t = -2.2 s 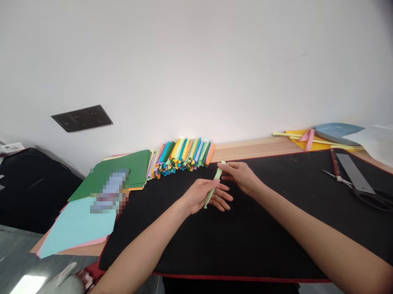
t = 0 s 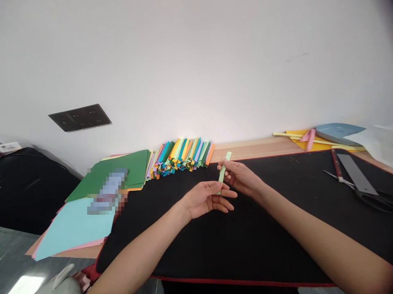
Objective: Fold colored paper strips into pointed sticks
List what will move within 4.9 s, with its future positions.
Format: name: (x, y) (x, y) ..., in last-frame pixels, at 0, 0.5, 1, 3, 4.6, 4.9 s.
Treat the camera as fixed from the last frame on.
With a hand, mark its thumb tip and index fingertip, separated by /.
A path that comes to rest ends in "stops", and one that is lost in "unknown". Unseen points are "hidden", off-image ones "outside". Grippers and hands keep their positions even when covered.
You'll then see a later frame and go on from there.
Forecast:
light green folded paper strip: (222, 172) (219, 170) (217, 168) (247, 147) (253, 131) (259, 141)
left hand: (224, 182)/(229, 190) (227, 186)/(226, 194) (218, 176)/(227, 187) (208, 170)/(212, 175) (211, 165)/(213, 161) (211, 165)/(214, 161)
right hand: (222, 160)/(219, 165) (217, 169)/(212, 171) (217, 173)/(211, 177) (258, 149)/(258, 150) (252, 144)/(248, 143) (254, 154)/(251, 156)

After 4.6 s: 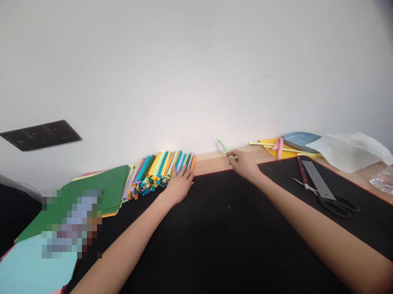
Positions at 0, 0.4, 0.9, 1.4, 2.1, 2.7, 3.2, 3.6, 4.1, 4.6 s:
light green folded paper strip: (226, 151) (233, 160) (233, 173) stops
orange folded paper strip: (193, 164) (193, 164) (193, 164) (193, 171) (193, 190) (187, 187) (188, 195) (194, 188) (195, 183) (196, 180)
left hand: (193, 182)/(195, 177) (193, 182)/(196, 177) (189, 186)/(193, 177) (189, 190)/(193, 183) (181, 179)/(181, 171) (187, 187)/(184, 184) (191, 194)/(195, 194) (182, 184)/(180, 190) (180, 182)/(182, 185) (180, 182)/(184, 186)
right hand: (230, 158)/(228, 156) (233, 168)/(231, 170) unknown

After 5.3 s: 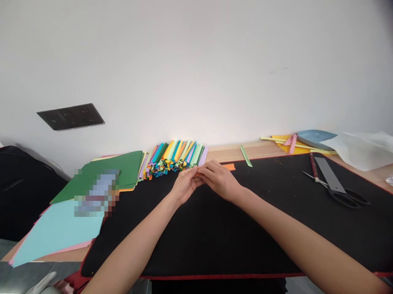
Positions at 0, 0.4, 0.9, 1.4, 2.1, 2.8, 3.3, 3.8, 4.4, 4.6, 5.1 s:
orange folded paper strip: (226, 167) (231, 175) (233, 175) (212, 173) (209, 171) (213, 184) stops
right hand: (201, 175)/(197, 176) (201, 177)/(199, 178) (198, 178)/(201, 180) (204, 169)/(204, 170) (206, 166)/(206, 165) (203, 168)/(202, 169) (203, 168)/(203, 169) (203, 169)/(203, 170) (203, 169)/(203, 170) (203, 169)/(203, 171) (204, 168)/(206, 172)

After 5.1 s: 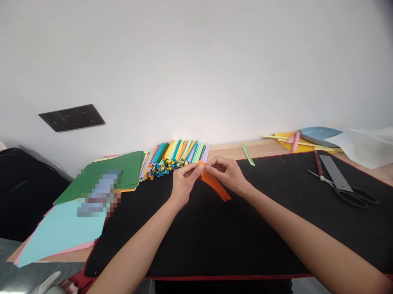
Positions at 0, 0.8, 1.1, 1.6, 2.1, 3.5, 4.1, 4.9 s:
orange folded paper strip: (214, 183) (215, 186) (216, 186) (223, 195) (222, 192) (222, 185) (220, 193) (210, 195)
left hand: (204, 168)/(206, 166) (200, 166)/(203, 175) (197, 163)/(203, 174) (204, 166)/(199, 180) (201, 165)/(199, 180) (203, 167)/(200, 173) (207, 174)/(203, 179) (204, 168)/(203, 177)
right hand: (206, 168)/(208, 171) (205, 170)/(208, 174) (206, 168)/(210, 173) (205, 172)/(211, 176) (207, 169)/(213, 174) (208, 170)/(205, 164) (206, 173)/(201, 166) (208, 168)/(205, 162)

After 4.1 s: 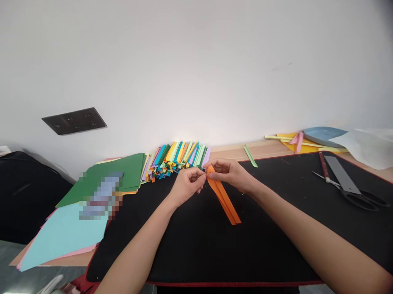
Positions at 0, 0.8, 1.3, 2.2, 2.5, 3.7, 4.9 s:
orange folded paper strip: (223, 196) (213, 198) (200, 193) (200, 195) (199, 196) (202, 200) (199, 201)
left hand: (209, 176)/(206, 182) (207, 170)/(205, 179) (208, 169)/(214, 190) (209, 171)/(213, 191) (208, 170)/(213, 192) (212, 172)/(219, 192) (210, 169)/(218, 184)
right hand: (209, 176)/(204, 169) (210, 170)/(207, 164) (210, 170)/(215, 168) (209, 173)/(213, 169) (209, 172)/(210, 169) (209, 168)/(207, 168) (210, 167)/(209, 180)

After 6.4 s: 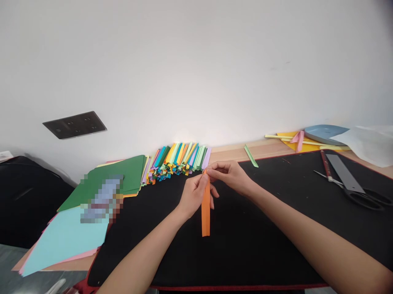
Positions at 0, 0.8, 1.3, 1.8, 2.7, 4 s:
left hand: (210, 174)/(215, 186) (210, 175)/(215, 186) (214, 179)/(218, 190) (214, 178)/(217, 189) (215, 181)/(218, 190) (218, 181)/(221, 195)

